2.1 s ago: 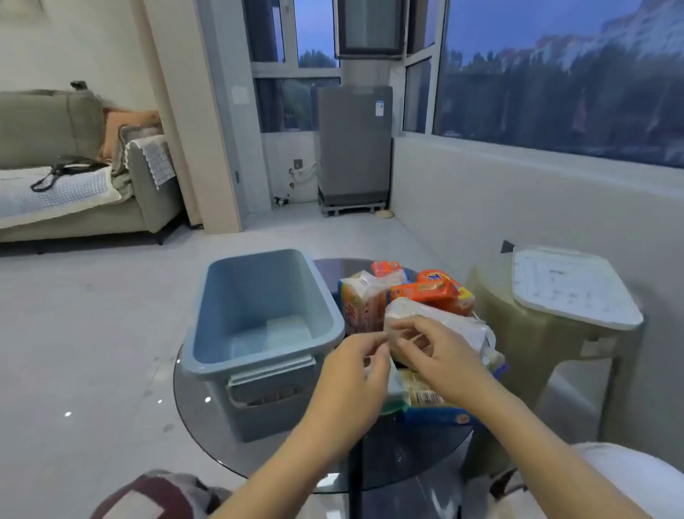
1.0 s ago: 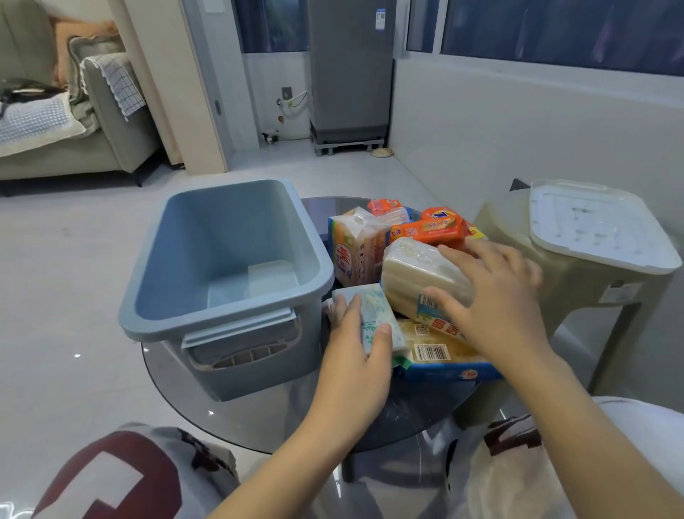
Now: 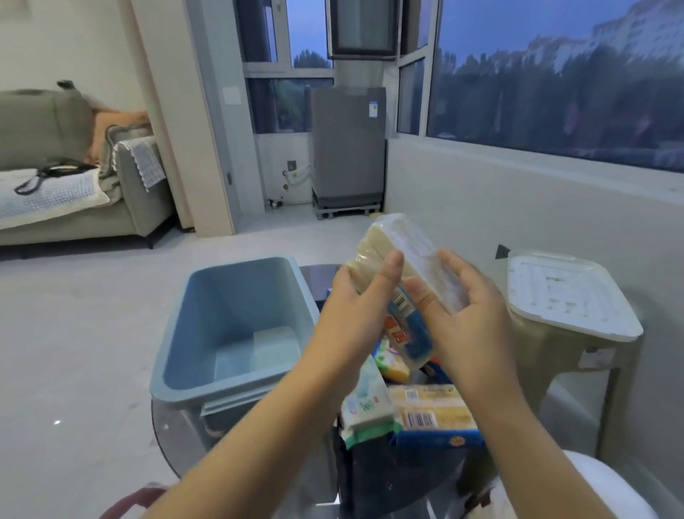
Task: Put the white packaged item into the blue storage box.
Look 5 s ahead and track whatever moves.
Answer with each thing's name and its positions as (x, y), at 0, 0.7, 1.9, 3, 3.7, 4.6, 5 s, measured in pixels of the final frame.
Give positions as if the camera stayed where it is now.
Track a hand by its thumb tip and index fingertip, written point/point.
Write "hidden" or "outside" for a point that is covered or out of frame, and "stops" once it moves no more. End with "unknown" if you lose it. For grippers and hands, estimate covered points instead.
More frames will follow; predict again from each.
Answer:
white wrapped soap multipack: (408, 280) (265, 305) (286, 329) (283, 317) stops
green and white jasmine soap: (366, 401) (366, 401) (366, 401) (363, 393) (339, 456) (335, 468) (334, 468)
pink rose soap: hidden hidden hidden hidden (352, 382) (360, 407) (360, 401)
left hand: (401, 251)/(407, 269) (260, 286)/(257, 299) (287, 274)/(284, 284) (367, 403)/(347, 363) (329, 434)/(332, 440) (324, 456)/(337, 457) (325, 459)/(332, 452)
right hand: (409, 277)/(440, 238) (289, 292)/(283, 282) (314, 300)/(301, 310) (355, 370)/(361, 359) (352, 390)/(342, 349) (348, 403)/(347, 377) (349, 386)/(344, 374)

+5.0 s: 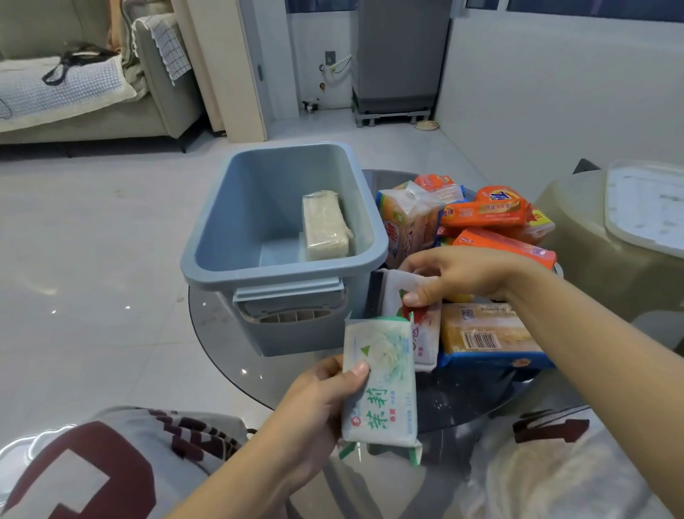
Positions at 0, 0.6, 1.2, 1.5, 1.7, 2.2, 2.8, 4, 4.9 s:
green and white jasmine soap: (381, 382) (417, 334) (323, 195) (323, 242) (329, 254) (331, 268) (335, 293) (342, 242) hidden
pink rose soap: (413, 318) (471, 239) (442, 205) (422, 208) (418, 209) (413, 203) (414, 203) (434, 182) (335, 260)
left hand: (375, 374)/(379, 366) (399, 303)/(403, 307) (329, 173)/(339, 197) (326, 234)/(323, 245) (326, 253)/(324, 264) (323, 260)/(327, 277) (329, 302)/(329, 301) (424, 159)/(409, 155) (321, 258)/(322, 259)
right hand: (402, 300)/(395, 287) (471, 206)/(446, 203) (453, 165)/(431, 182) (419, 169)/(407, 183) (412, 172)/(401, 185) (407, 167)/(394, 182) (411, 170)/(396, 183) (435, 128)/(418, 146) (364, 214)/(355, 175)

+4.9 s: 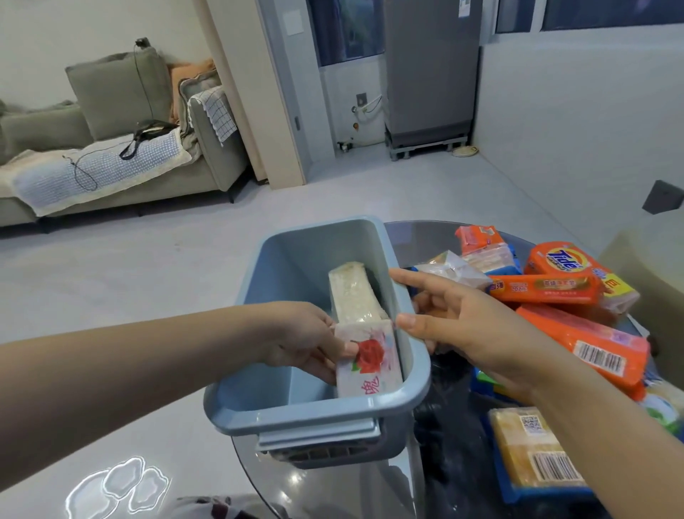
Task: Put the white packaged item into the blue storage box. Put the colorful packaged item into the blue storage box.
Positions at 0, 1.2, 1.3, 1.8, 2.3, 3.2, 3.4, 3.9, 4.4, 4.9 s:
white wrapped soap multipack: (356, 293) (357, 299) (361, 297) (379, 296) (393, 301) stops
colorful soap multipack: (451, 272) (451, 272) (451, 272) (451, 272) (451, 272) (461, 302) (488, 264) (509, 248) (328, 254) (330, 301)
left hand: (353, 353)/(354, 356) (360, 304)/(349, 310) (361, 308)/(358, 306) (370, 313)/(386, 298) (386, 249)/(374, 230) (426, 258)/(429, 239) (428, 247)/(429, 222) (496, 227)/(478, 171) (345, 224)/(329, 196) (344, 272)/(321, 272)
right hand: (395, 323)/(384, 268) (406, 320)/(392, 261) (396, 319)/(393, 258) (402, 324)/(402, 255) (433, 284)/(422, 260) (447, 284)/(442, 254) (495, 240)/(490, 216) (537, 205)/(484, 205) (394, 276)/(393, 232) (388, 291)/(394, 240)

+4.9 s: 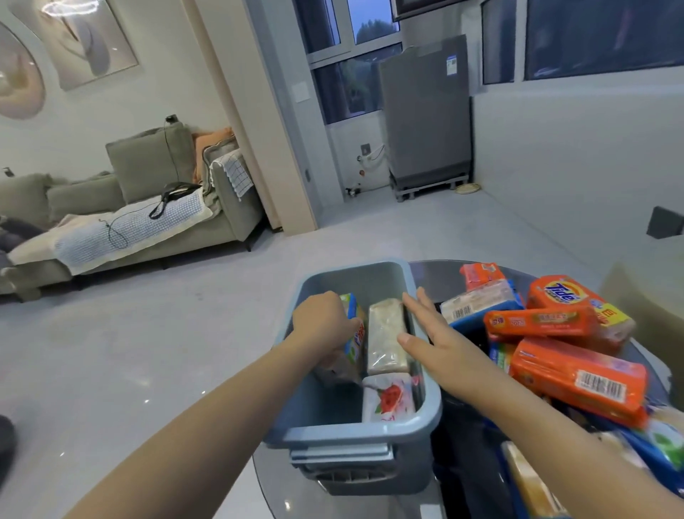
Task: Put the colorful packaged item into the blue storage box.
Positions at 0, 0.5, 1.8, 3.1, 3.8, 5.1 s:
orange and yellow Tide soap pack: (577, 303) (577, 303) (577, 303) (578, 281) (576, 258) (336, 370)
orange soap bar: (539, 322) (539, 322) (552, 321) (544, 321) (554, 327) (554, 327)
left hand: (356, 315)/(335, 316) (362, 319)/(342, 323) (533, 317)/(520, 305) (522, 301)/(513, 300) (541, 276)/(511, 249) (322, 364)/(324, 365)
right hand: (395, 331)/(397, 284) (395, 334)/(396, 285) (560, 360)/(568, 336) (551, 272)/(560, 238) (542, 235)/(556, 199) (342, 371)/(349, 378)

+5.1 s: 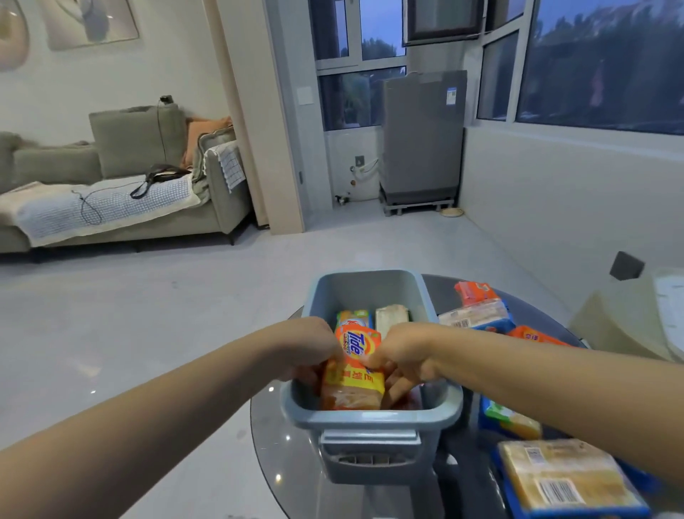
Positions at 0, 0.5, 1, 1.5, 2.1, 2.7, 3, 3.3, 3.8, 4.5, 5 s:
orange and yellow Tide soap pack: (355, 366) (347, 380) (358, 388) stops
orange soap bar: (537, 338) (537, 338) (537, 338) (537, 338) (537, 338) (560, 339) (568, 366) (560, 369) (576, 345) (422, 279) (391, 313)
orange soap bar: (583, 389) (583, 389) (583, 389) (583, 389) (583, 389) (583, 389) (583, 389) (573, 402) (592, 378) (432, 311) (398, 345)
left hand: (344, 358)/(341, 360) (348, 369)/(340, 369) (385, 313)/(393, 303) (526, 336)/(538, 323) (537, 358)/(527, 344) (546, 319)/(539, 313) (539, 348)/(526, 347) (535, 350)/(515, 350) (561, 337)/(531, 332) (439, 272)/(432, 284) (399, 303)/(396, 321)
right hand: (360, 367)/(363, 375) (359, 373)/(370, 391) (415, 318)/(402, 313) (556, 333)/(545, 331) (592, 366)/(613, 347) (601, 343)/(594, 338) (619, 370)/(623, 359) (604, 369)/(611, 360) (630, 351)/(625, 348) (462, 292)/(461, 296) (419, 320)/(424, 289)

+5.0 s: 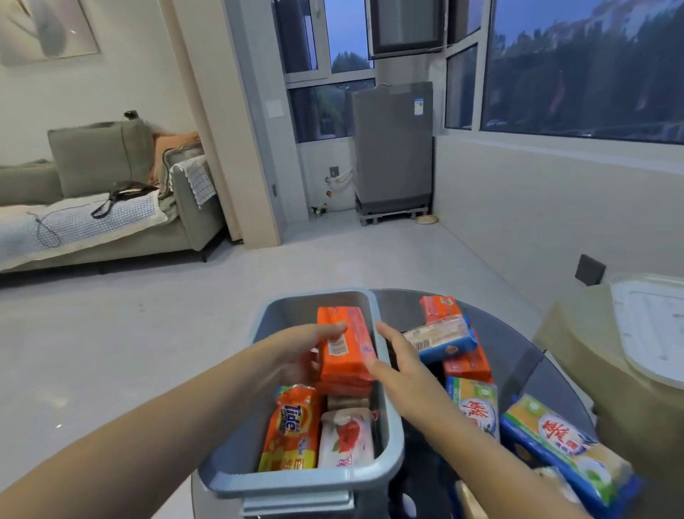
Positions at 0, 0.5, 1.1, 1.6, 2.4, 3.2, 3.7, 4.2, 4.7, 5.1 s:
pale soap bar in blue-edged wrapper: (439, 339) (439, 339) (439, 339) (439, 339) (444, 347) (570, 471) (617, 480) (645, 444) (495, 349) (397, 325)
yellow soap bar in blue-edged wrapper: outside outside outside outside outside outside outside (525, 486) (379, 379) (291, 345)
left hand: (349, 329)/(346, 348) (340, 319)/(344, 336) (339, 306)/(337, 321) (398, 297)/(397, 285) (452, 321)/(441, 323) (528, 469)/(521, 454) outside/(490, 494) (518, 462)/(476, 458) (363, 357)/(370, 372) (291, 335)/(284, 345)
right hand: (364, 349)/(373, 313) (365, 353)/(379, 313) (364, 353)/(380, 311) (430, 329)/(425, 320) (457, 337)/(465, 348) (584, 445)/(573, 434) (633, 451)/(623, 444) (678, 418)/(638, 403) (523, 330)/(502, 340) (415, 306)/(412, 315)

